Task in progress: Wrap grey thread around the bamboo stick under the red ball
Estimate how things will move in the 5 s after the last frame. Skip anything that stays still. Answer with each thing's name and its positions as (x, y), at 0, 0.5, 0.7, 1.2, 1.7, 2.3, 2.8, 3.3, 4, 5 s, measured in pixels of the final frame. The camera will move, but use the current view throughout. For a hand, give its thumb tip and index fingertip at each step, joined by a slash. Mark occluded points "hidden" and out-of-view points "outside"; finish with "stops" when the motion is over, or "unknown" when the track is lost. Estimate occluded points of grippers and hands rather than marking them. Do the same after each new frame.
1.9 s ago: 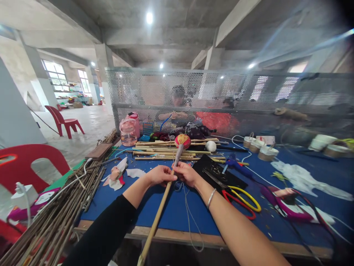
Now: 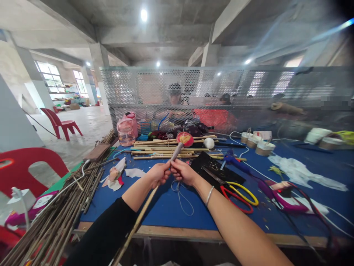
bamboo stick with red ball: (155, 189) (141, 178) (141, 179) (142, 177) (142, 174) (142, 174) (142, 172) (143, 169) (144, 166) (141, 170)
grey thread strand: (181, 198) (191, 195) (195, 193) (203, 190) (189, 176) (176, 175) (180, 186) (182, 194) (181, 187) (180, 189)
grey ball of thread: hidden hidden hidden hidden (168, 131) (168, 131) hidden hidden (193, 168) (198, 154)
left hand: (172, 161)/(172, 168) (151, 152)/(151, 157) (153, 152)/(152, 157) (150, 153)/(151, 158) (151, 152)/(151, 158) (151, 151)/(150, 158) (150, 151)/(149, 158) (151, 151)/(150, 158) (152, 151)/(151, 158) (147, 148)/(148, 153)

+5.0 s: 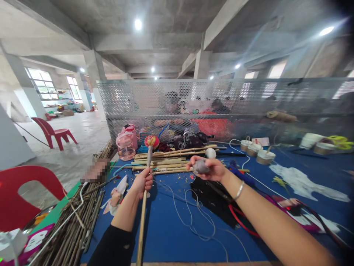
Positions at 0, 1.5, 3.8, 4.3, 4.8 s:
right hand: (203, 166)/(193, 165) (220, 156)/(220, 157) (245, 55)/(244, 74) unknown

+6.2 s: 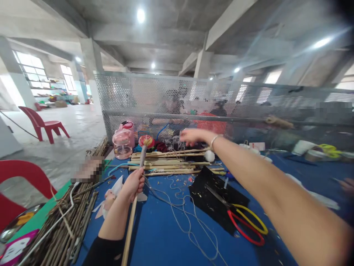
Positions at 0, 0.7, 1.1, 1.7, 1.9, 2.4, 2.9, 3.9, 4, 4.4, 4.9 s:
bamboo stick with red ball: (136, 192) (158, 213) (152, 200) (153, 197) (152, 193) (151, 197) (167, 204) (172, 209) stops
grey thread strand: (184, 211) (188, 225) (216, 251) (178, 222) (177, 221) (179, 229) (191, 241) (200, 246) (200, 245) (201, 243) (203, 246)
left hand: (145, 167)/(143, 174) (176, 179)/(172, 185) (165, 169)/(164, 175) (162, 169)/(162, 175) (159, 170)/(159, 176) (159, 172)/(158, 178) (178, 181)/(179, 187) (183, 183)/(179, 176) (184, 184)/(179, 177) (186, 189)/(177, 195) (190, 194)/(180, 195)
right hand: (181, 148)/(182, 144) (189, 249)/(178, 228) outside (191, 166)/(188, 161) (190, 163)/(189, 164) (178, 153)/(178, 153) (174, 188)/(171, 185) (181, 188)/(174, 181) (181, 188)/(174, 182) (181, 186)/(177, 183) (182, 184)/(179, 184)

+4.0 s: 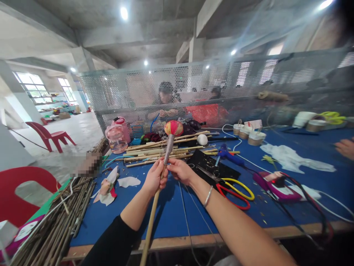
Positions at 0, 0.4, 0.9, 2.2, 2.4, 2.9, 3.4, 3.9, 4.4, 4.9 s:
bamboo stick with red ball: (159, 184) (162, 184) (160, 184) (165, 184) (164, 185) (162, 184) (164, 185) stops
left hand: (167, 161)/(166, 158) (171, 167)/(164, 174) (173, 169)/(167, 173) (171, 171)/(168, 173) (171, 172)/(167, 174) (170, 172)/(168, 174) (171, 174)/(167, 176) (171, 172)/(168, 175) (170, 171)/(169, 175) (170, 175)/(170, 177)

